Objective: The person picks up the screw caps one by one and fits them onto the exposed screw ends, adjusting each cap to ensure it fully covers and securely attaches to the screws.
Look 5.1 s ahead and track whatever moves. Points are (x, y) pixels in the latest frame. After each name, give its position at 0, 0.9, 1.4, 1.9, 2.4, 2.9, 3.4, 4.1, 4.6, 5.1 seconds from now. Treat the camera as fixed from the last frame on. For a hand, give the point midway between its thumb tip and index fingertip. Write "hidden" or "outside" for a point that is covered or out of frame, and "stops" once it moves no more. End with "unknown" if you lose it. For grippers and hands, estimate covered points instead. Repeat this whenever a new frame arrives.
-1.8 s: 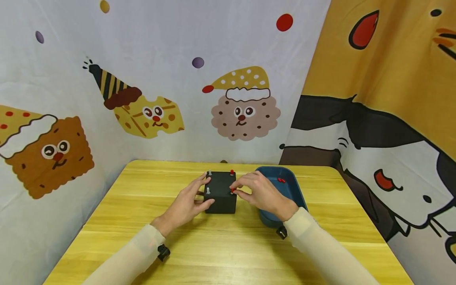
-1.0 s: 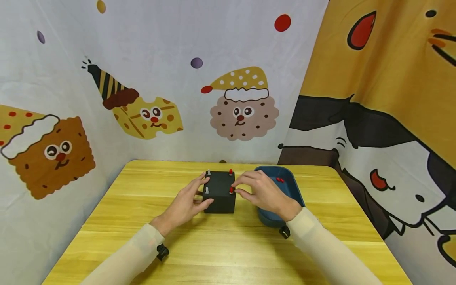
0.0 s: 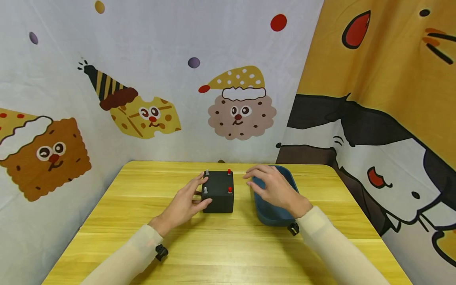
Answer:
right hand: (247, 183) (259, 177) (264, 174) (267, 172) (271, 173) (271, 175) (273, 177) (278, 182) stops

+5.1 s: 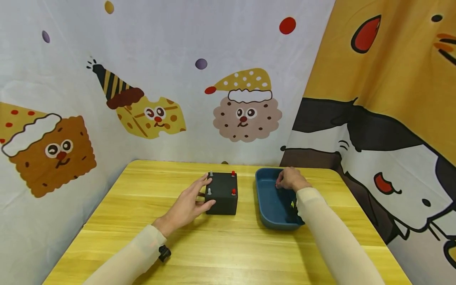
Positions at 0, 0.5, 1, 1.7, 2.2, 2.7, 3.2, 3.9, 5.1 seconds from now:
small red screw cap: hidden hidden hidden (276, 177) (272, 175) (269, 176) (267, 177) (264, 175) (251, 179)
right hand: (280, 188) (279, 186) (278, 184) (276, 179) (273, 177) (270, 177) (267, 177) (264, 176) (252, 180)

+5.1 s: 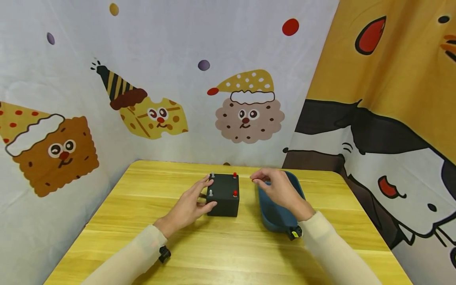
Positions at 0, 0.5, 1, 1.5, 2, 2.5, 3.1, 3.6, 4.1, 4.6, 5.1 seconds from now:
small red screw cap: (253, 180) (247, 183) (241, 185) (233, 187) (230, 187) (226, 187) (220, 187) (216, 188) (213, 188) stops
right hand: (253, 182) (247, 184) (241, 185) (233, 188) (229, 189) (225, 189) (219, 187) (215, 189) (211, 190) stops

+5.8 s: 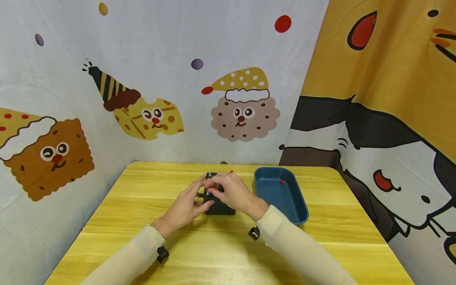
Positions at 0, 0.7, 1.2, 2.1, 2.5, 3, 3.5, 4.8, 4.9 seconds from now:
right hand: (207, 190) (207, 192) (208, 193) (211, 194) (215, 193) (227, 185) (245, 177) (269, 187) (270, 188)

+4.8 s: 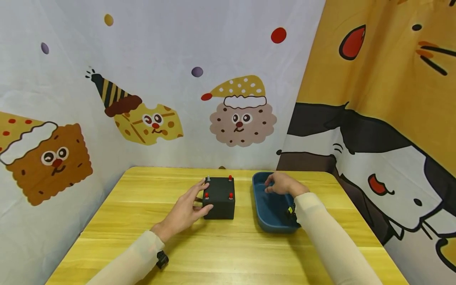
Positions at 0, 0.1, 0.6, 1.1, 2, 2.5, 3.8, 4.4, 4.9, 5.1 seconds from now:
small red screw cap: hidden hidden hidden hidden (265, 195) (266, 195) (259, 185) (252, 183) (247, 182) (244, 180)
right hand: (267, 191) (267, 191) (272, 188) (269, 195) (268, 200) (268, 198) (259, 186) (252, 186) (245, 185) (242, 183)

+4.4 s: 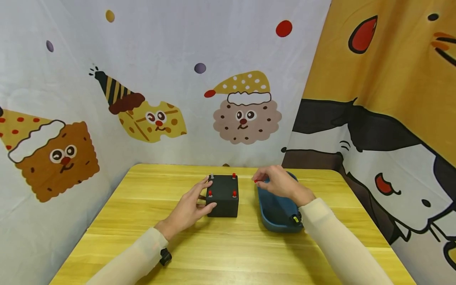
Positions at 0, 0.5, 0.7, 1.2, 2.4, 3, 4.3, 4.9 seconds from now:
small red screw cap: (256, 181) (250, 181) (247, 179) (237, 176) (224, 171) (219, 171) (212, 172) (211, 173)
right hand: (256, 184) (249, 183) (246, 182) (238, 178) (222, 173) (219, 172) (211, 173) (211, 175)

